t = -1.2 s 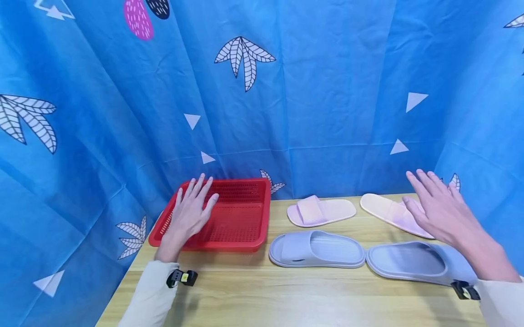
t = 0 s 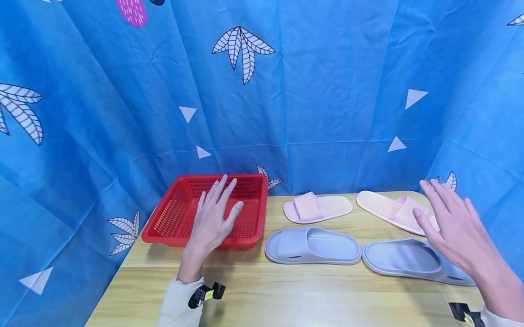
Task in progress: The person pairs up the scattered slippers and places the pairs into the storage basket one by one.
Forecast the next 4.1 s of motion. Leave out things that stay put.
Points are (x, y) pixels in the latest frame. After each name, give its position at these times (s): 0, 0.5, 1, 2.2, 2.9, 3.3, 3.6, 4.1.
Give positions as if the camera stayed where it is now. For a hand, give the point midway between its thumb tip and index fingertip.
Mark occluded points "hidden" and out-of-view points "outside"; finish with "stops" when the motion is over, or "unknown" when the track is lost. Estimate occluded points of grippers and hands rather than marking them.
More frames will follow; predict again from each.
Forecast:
left hand: (235, 195) (251, 202) (265, 207) (287, 219) (299, 229) (306, 232) (307, 235) (308, 237)
right hand: (416, 198) (419, 207) (421, 211) (420, 226) (417, 234) (416, 238) (417, 241) (415, 246)

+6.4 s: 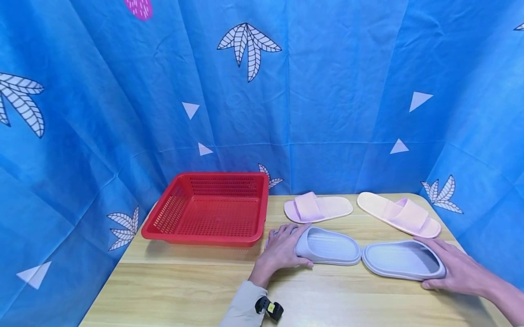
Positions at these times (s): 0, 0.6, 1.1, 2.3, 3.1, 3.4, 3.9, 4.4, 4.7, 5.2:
gray slide slipper: (314, 247) (314, 247) (316, 247) (324, 239) (316, 221) (306, 216) (296, 206) (291, 203) (289, 201) (284, 199)
gray slide slipper: (418, 262) (418, 262) (421, 264) (435, 249) (432, 235) (426, 229) (419, 221) (416, 214) (417, 209) (425, 209)
left hand: (310, 244) (308, 245) (309, 245) (312, 237) (302, 222) (293, 218) (282, 209) (278, 206) (275, 204) (269, 203)
right hand: (415, 262) (419, 264) (423, 266) (438, 251) (435, 240) (429, 233) (425, 228) (424, 221) (428, 215) (434, 217)

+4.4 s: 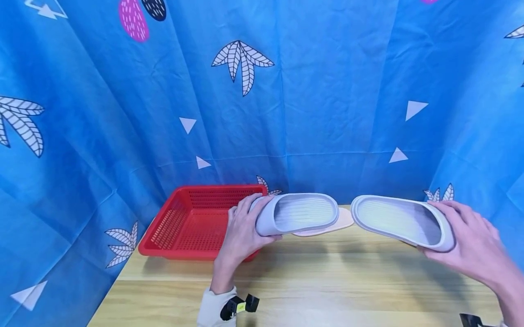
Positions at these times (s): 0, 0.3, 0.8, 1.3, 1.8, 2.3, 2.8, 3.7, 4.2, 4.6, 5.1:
gray slide slipper: (286, 214) (284, 213) (279, 210) (280, 211) (282, 213) (285, 214) (287, 215) hidden hidden (293, 218) (296, 218)
gray slide slipper: (415, 223) (416, 219) (423, 219) (422, 217) (419, 218) (413, 218) (408, 219) (402, 220) (398, 222) (396, 222) (393, 223)
right hand: (424, 230) (428, 224) (434, 226) (436, 225) (434, 224) (426, 226) (421, 227) (418, 225) (412, 229) (409, 229) (405, 230)

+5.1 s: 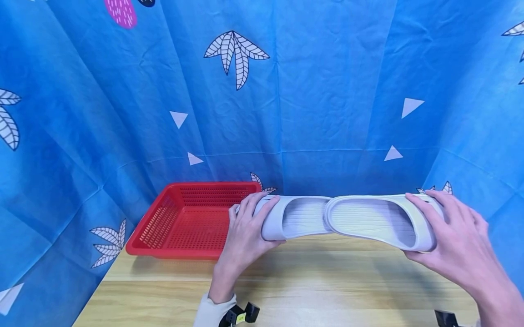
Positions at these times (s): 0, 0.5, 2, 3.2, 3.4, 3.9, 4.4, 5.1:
gray slide slipper: (389, 222) (385, 222) (375, 225) (368, 226) (367, 226) (363, 227) (361, 227) (358, 228)
right hand: (402, 229) (398, 230) (394, 233) (385, 234) (387, 234) (383, 234) (385, 233) (379, 235)

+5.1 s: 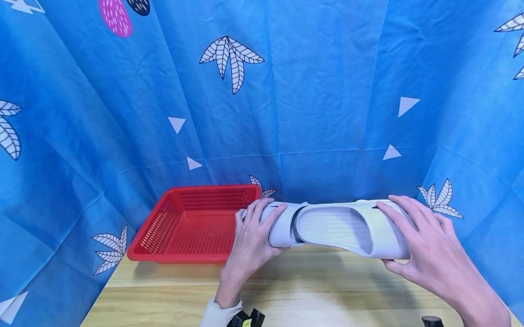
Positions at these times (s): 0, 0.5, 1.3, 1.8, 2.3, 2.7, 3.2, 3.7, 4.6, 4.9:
gray slide slipper: (292, 224) (292, 226) (292, 226) (293, 228) (294, 230) (295, 231) (296, 231) (299, 232) (304, 237) (304, 236)
gray slide slipper: (356, 228) (355, 229) (353, 231) (349, 233) (347, 234) (346, 236) (345, 235) (338, 237) (328, 240) (327, 239)
right hand: (377, 235) (380, 236) (374, 236) (366, 239) (365, 239) (366, 240) (365, 240) (361, 240) (348, 243) (345, 243)

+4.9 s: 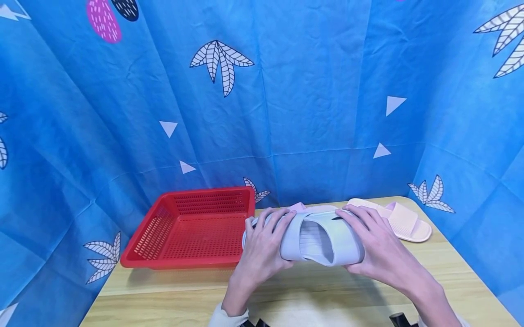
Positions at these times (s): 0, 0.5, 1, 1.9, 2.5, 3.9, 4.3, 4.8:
left hand: (295, 238) (297, 240) (297, 242) (290, 243) (262, 238) (203, 246) (191, 250) (182, 255)

